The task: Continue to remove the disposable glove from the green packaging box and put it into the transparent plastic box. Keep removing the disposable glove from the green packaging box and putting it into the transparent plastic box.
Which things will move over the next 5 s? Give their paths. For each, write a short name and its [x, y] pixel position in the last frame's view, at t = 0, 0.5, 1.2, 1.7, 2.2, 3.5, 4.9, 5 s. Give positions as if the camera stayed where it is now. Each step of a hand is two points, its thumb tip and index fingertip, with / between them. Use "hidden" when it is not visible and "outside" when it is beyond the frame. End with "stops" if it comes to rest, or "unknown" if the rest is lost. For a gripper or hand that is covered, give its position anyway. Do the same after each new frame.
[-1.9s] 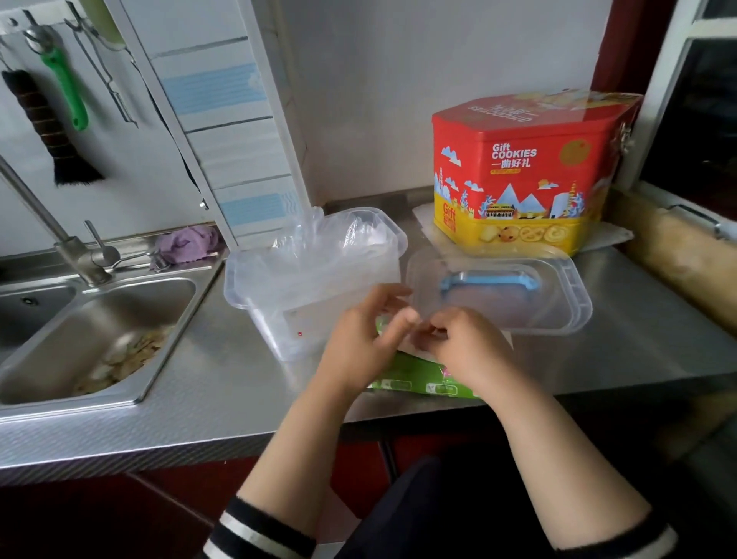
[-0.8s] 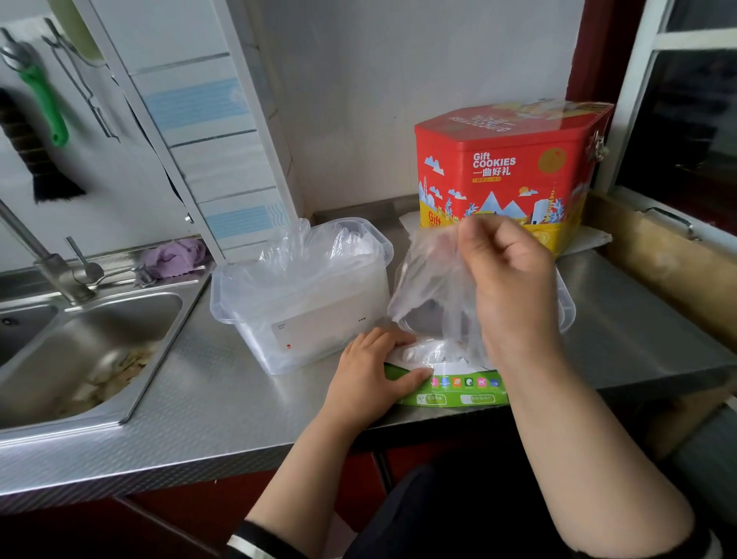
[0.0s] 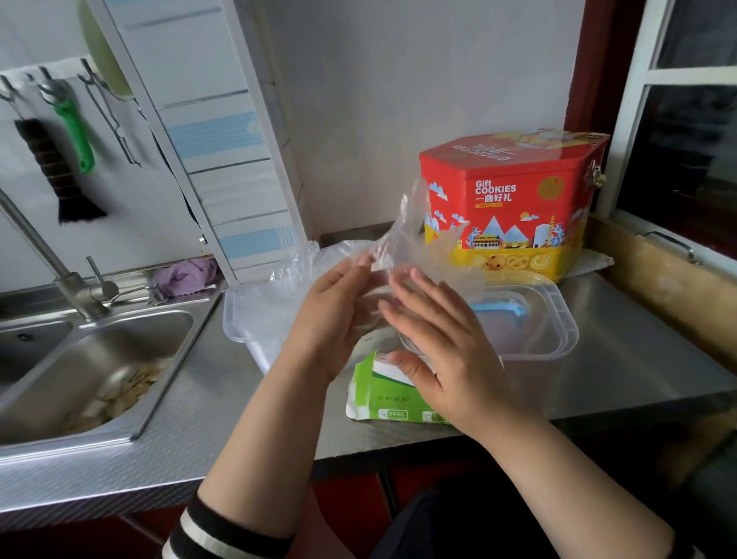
clear disposable plastic glove: [397, 259] [303, 271] [313, 274] hidden hidden hidden hidden hidden
clear disposable plastic glove: hidden hidden hidden [419, 365] [425, 371] [470, 300] [308, 229] [285, 246]
left hand: [373, 259]/[388, 262] [267, 250]/[249, 242] [263, 265]/[256, 237] [405, 367]/[403, 350] [433, 388]/[411, 345] [437, 396]/[413, 358] [276, 242]/[280, 227] [259, 259]/[252, 241]
right hand: [385, 341]/[384, 296] [295, 301]/[303, 273] [352, 236]/[345, 235] [405, 368]/[404, 362] [422, 351]/[425, 361] [494, 268]/[467, 276] [331, 272]/[295, 239] [313, 268]/[283, 251]

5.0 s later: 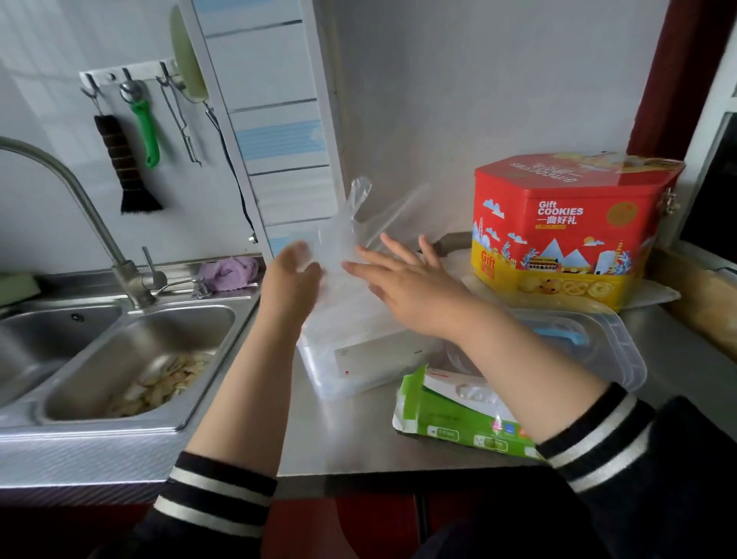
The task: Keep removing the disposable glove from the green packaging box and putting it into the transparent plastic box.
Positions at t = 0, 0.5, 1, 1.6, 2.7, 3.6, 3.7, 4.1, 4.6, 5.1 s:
clear disposable plastic glove: [346, 254] [353, 281] [359, 301] [364, 299] hidden hidden hidden hidden hidden hidden
clear disposable plastic glove: hidden hidden hidden hidden [484, 402] [498, 402] [510, 397] [552, 369] [560, 373] [560, 361]
left hand: [318, 264]/[311, 246] [328, 322]/[326, 300] [346, 317]/[326, 316] [330, 338]/[344, 310] [490, 409]/[466, 364] [499, 422]/[469, 362] [500, 422]/[467, 367] [496, 421]/[467, 378] [532, 316]/[498, 348] [505, 280]/[516, 291]
right hand: [373, 278]/[343, 258] [348, 299]/[351, 289] [383, 316]/[394, 298] [384, 310]/[371, 282] [465, 392]/[468, 395] [476, 375]/[481, 378] [495, 360]/[498, 365] [575, 333]/[544, 326] [548, 333]/[524, 322] [566, 333]/[511, 324]

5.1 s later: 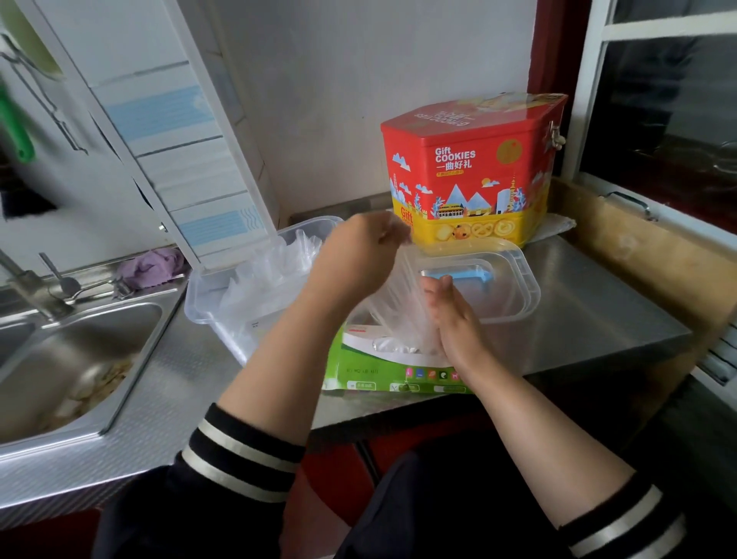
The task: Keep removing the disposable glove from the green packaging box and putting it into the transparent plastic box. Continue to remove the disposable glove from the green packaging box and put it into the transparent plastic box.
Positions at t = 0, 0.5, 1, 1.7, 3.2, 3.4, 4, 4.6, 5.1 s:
clear disposable plastic glove: [401, 294] [313, 165] [293, 244] [282, 257] stops
clear disposable plastic glove: hidden hidden hidden hidden [406, 333] [401, 334] [429, 312] [421, 318] [399, 323]
left hand: [394, 229]/[407, 239] [226, 133]/[249, 133] [203, 256]/[212, 232] [268, 201]/[261, 202] [414, 371]/[380, 313] [416, 373]/[379, 311] [415, 372]/[378, 314] [412, 220]/[420, 285] [391, 299]/[367, 306]
right hand: [442, 270]/[412, 272] [428, 283]/[399, 294] [424, 285]/[397, 300] [377, 338]/[385, 323] [413, 295]/[411, 310] [398, 301]/[398, 312] [465, 275]/[448, 277] [455, 271]/[423, 281] [421, 286]/[404, 302]

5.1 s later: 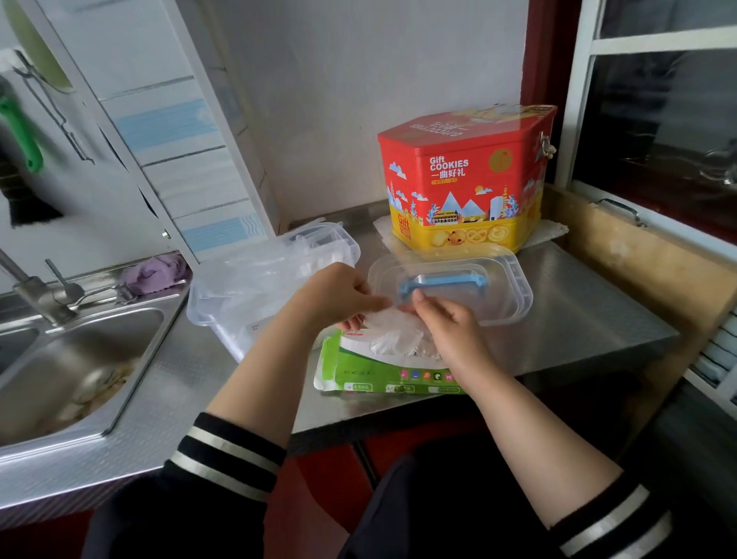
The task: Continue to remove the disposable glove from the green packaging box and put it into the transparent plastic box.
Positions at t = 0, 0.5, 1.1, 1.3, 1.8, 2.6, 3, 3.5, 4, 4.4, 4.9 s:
clear disposable plastic glove: [394, 325] [396, 331] [388, 336] [381, 323] [350, 244] [278, 248] [277, 257] stops
clear disposable plastic glove: hidden hidden hidden hidden hidden hidden hidden [400, 338] [426, 314] [429, 312] [436, 325]
left hand: [387, 303]/[363, 310] [382, 294]/[361, 287] [363, 291]/[360, 279] [358, 281]/[369, 272] [315, 117]/[343, 109] [206, 239]/[202, 238] [243, 208]/[235, 197] [414, 366]/[396, 312] [416, 370]/[390, 312] [423, 309]/[395, 249] [448, 296]/[467, 284]
right hand: [416, 290]/[399, 306] [396, 309]/[395, 321] [382, 317]/[392, 302] [361, 354]/[391, 293] [366, 365]/[395, 297] [365, 363]/[393, 291] [366, 342]/[385, 307] [399, 317]/[401, 325] [454, 284]/[439, 288] [482, 277]/[433, 292] [453, 287]/[433, 286]

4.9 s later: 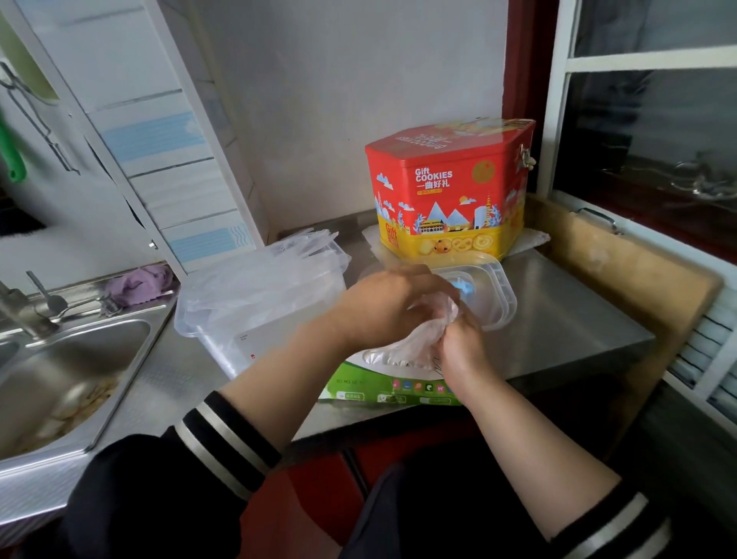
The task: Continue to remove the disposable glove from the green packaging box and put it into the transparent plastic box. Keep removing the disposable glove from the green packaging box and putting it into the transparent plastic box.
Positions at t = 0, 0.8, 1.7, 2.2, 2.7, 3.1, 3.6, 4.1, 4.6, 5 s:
clear disposable plastic glove: [424, 332] [366, 240] [272, 261] stops
clear disposable plastic glove: hidden hidden hidden hidden [382, 351] [382, 351] [414, 319] [407, 311] [397, 311] [380, 315]
left hand: [434, 304]/[452, 291] [359, 130]/[353, 150] [184, 258]/[160, 229] [361, 315]/[360, 293] [390, 372]/[370, 324] [391, 372]/[368, 323] [391, 373]/[368, 339] [386, 275]/[380, 272] [366, 262]/[380, 248] [389, 266]/[379, 279]
right hand: [439, 295]/[420, 294] [403, 303]/[387, 305] [379, 318]/[383, 319] [365, 356]/[370, 358] [387, 327]/[384, 330] [368, 350]/[373, 340] [442, 295]/[432, 293] [447, 285]/[413, 299] [429, 298]/[399, 300] [401, 312]/[394, 297]

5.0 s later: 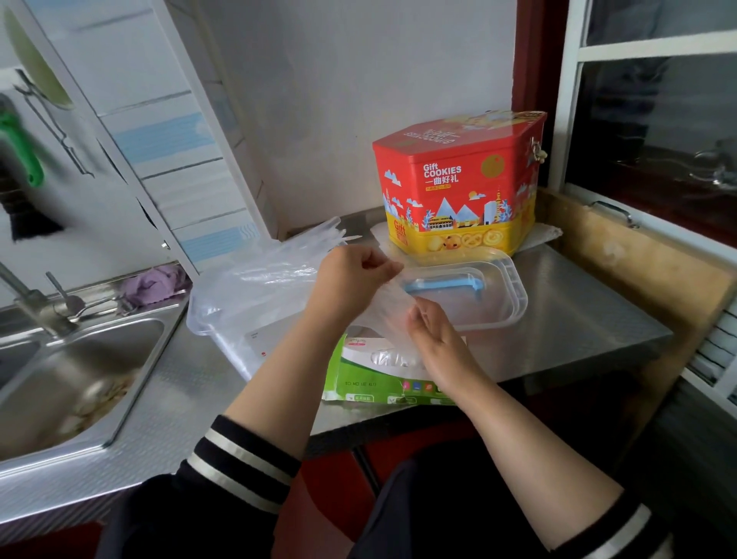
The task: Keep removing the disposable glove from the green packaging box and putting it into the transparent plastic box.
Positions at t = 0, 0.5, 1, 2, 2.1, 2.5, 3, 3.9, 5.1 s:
clear disposable plastic glove: [389, 311] [357, 236] [288, 173] [268, 272] [268, 272] [268, 272] [268, 272] [208, 272] [209, 277]
left hand: [398, 263]/[388, 275] [360, 159]/[367, 153] [248, 179]/[230, 147] [216, 230]/[206, 210] [234, 206]/[235, 185] [405, 339]/[403, 327] [354, 336]/[352, 335] [214, 307]/[187, 242] [146, 292]/[191, 259]
right hand: [410, 309]/[403, 293] [379, 336]/[395, 306] [372, 334]/[392, 302] [373, 358]/[378, 352] [372, 356]/[376, 355] [398, 349]/[395, 362] [374, 280]/[378, 278] [286, 215]/[280, 217] [288, 237]/[325, 253]

